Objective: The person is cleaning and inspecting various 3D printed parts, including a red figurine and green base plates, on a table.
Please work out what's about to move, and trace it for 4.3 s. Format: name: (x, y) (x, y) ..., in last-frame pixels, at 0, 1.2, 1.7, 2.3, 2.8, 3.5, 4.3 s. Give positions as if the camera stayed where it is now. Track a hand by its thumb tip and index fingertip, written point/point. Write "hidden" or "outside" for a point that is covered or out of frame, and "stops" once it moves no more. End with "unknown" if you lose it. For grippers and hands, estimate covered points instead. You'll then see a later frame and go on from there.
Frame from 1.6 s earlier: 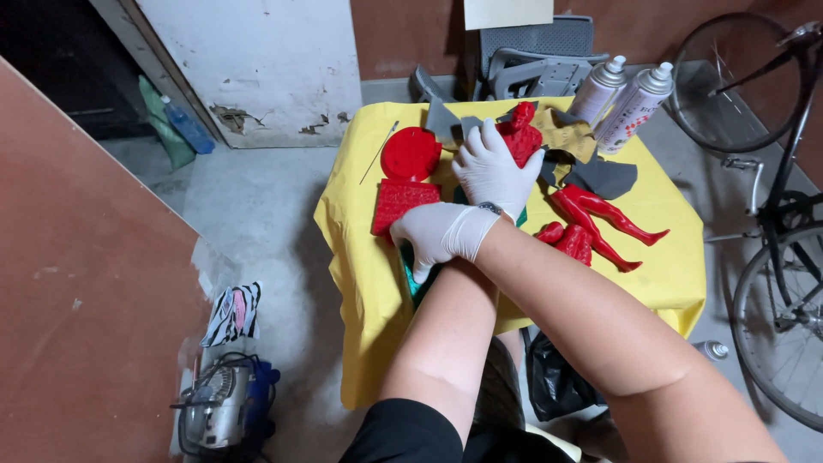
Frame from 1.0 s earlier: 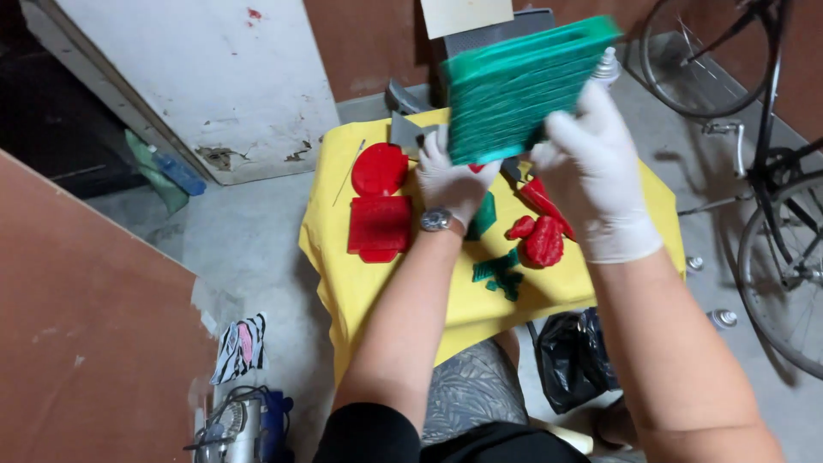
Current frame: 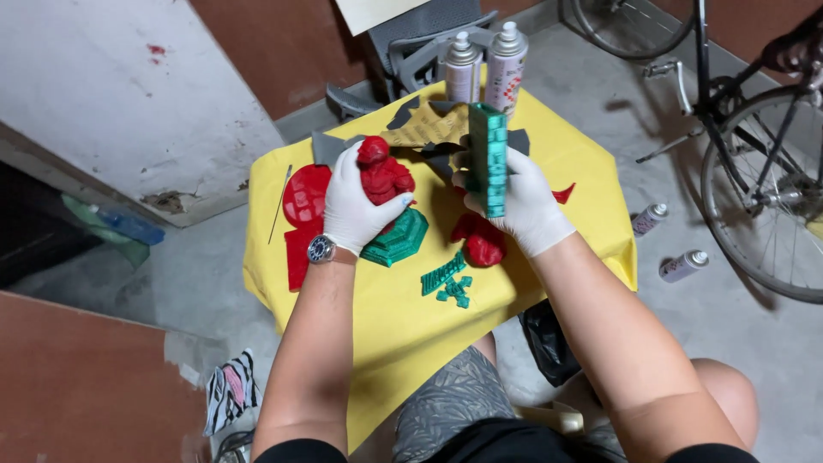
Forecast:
red figurine bust: (382, 174) (412, 182) (409, 183) (405, 181) (397, 179) (386, 173) (382, 182)
green brick-textured plate: (489, 159) (420, 186) (418, 204) (423, 199) (427, 202) (427, 188) (430, 185)
left hand: (412, 200)/(370, 144) (412, 215)/(379, 161) (413, 216)/(376, 157) (418, 210)/(374, 157) (418, 204)/(365, 160) (424, 187)/(360, 150) (416, 212)/(352, 157)
right hand: (489, 141)/(466, 144) (413, 152)/(409, 139) (403, 175)/(404, 172) (394, 165)/(390, 184) (406, 148)/(405, 170) (415, 138)/(416, 161) (422, 136)/(416, 163)

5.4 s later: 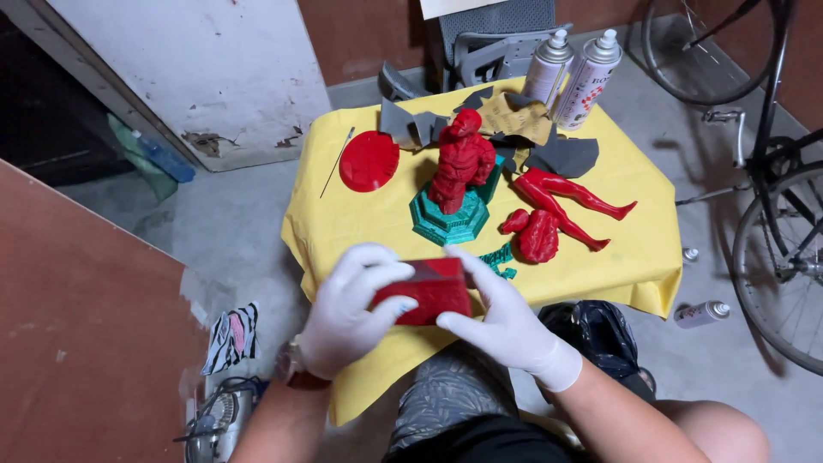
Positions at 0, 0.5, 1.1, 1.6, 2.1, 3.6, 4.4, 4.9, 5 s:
red brick-textured plate: (422, 291) (564, 89) (487, 114) (483, 118) (485, 118) (479, 118) (483, 112) stops
left hand: (411, 297)/(409, 270) (481, 198)/(417, 139) (490, 189)/(429, 136) (488, 188)/(433, 140) (488, 191)/(431, 139) (455, 197)/(442, 144) (481, 201)/(442, 129) (472, 184)/(445, 131) (473, 182)/(445, 130)
right hand: (442, 318)/(446, 246) (559, 114)/(568, 97) (491, 136)/(493, 116) (485, 146)/(482, 116) (498, 140)/(491, 119) (483, 153)/(485, 124) (480, 147)/(483, 124) stops

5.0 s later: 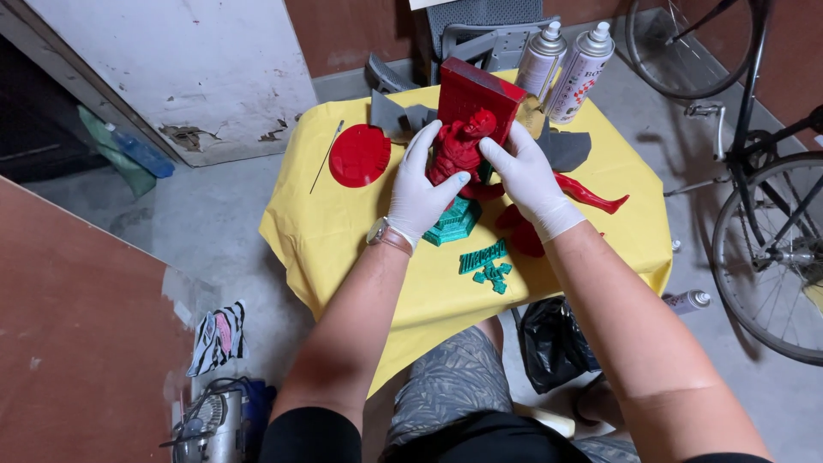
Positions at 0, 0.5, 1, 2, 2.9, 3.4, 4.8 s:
red figurine bust: (459, 149) (462, 147) (461, 143) (449, 145) (434, 146) stops
green brick-textured plate: (484, 172) (484, 172) (484, 172) (478, 170) (462, 159) stops
red brick-textured plate: (480, 102) (478, 100) (478, 100) (470, 112) (452, 109) stops
left hand: (468, 175)/(440, 121) (472, 167)/(446, 113) (473, 159)/(443, 116) (462, 157)/(428, 120) (455, 156)/(408, 130) (452, 158)/(409, 124) (448, 156)/(407, 124)
right hand: (475, 138)/(477, 113) (471, 138)/(474, 114) (482, 131)/(477, 113) (485, 142)/(478, 121) (469, 135)/(456, 110) (473, 148)/(453, 121) (478, 152)/(460, 120)

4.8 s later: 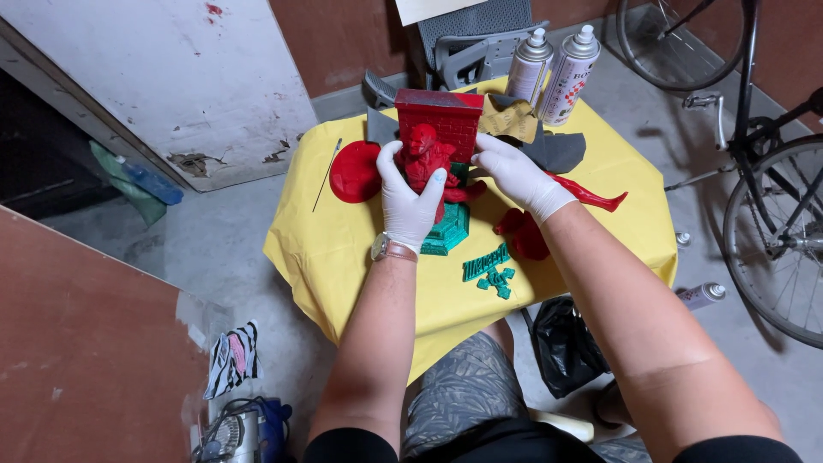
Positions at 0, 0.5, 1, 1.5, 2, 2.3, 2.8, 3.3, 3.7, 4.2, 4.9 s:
right hand: (472, 161)/(451, 131) (469, 161)/(450, 138) (454, 171)/(437, 155) (453, 173)/(439, 161) (452, 175)/(439, 161) (456, 180)/(441, 164) (453, 180)/(439, 163) (449, 182)/(437, 163) (450, 183)/(437, 165) (451, 184)/(437, 164) (454, 174)/(444, 147)

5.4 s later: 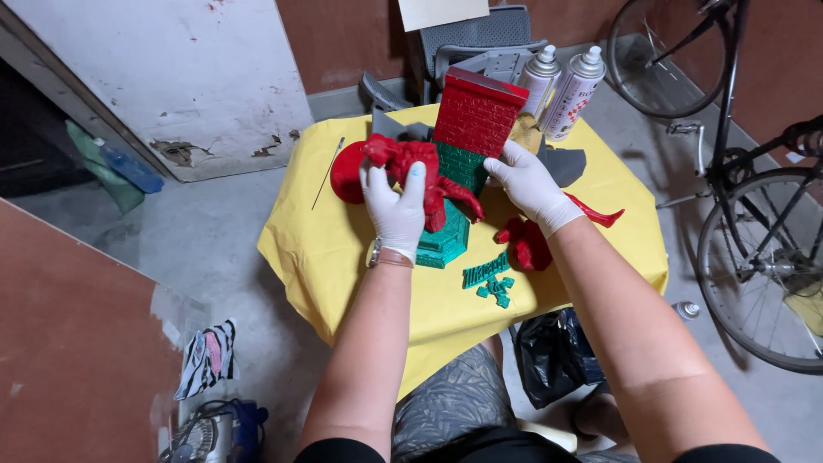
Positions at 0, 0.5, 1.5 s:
red figurine bust: (410, 170) (438, 172) (396, 131)
green brick-textured plate: (460, 172) (486, 173) (489, 153)
red brick-textured plate: (477, 114) (480, 105) (510, 82)
left hand: (418, 168)/(391, 150) (441, 162)/(425, 140) (391, 113)/(378, 109)
right hand: (479, 162)/(476, 144) (500, 141)/(499, 129) (524, 122)/(518, 110)

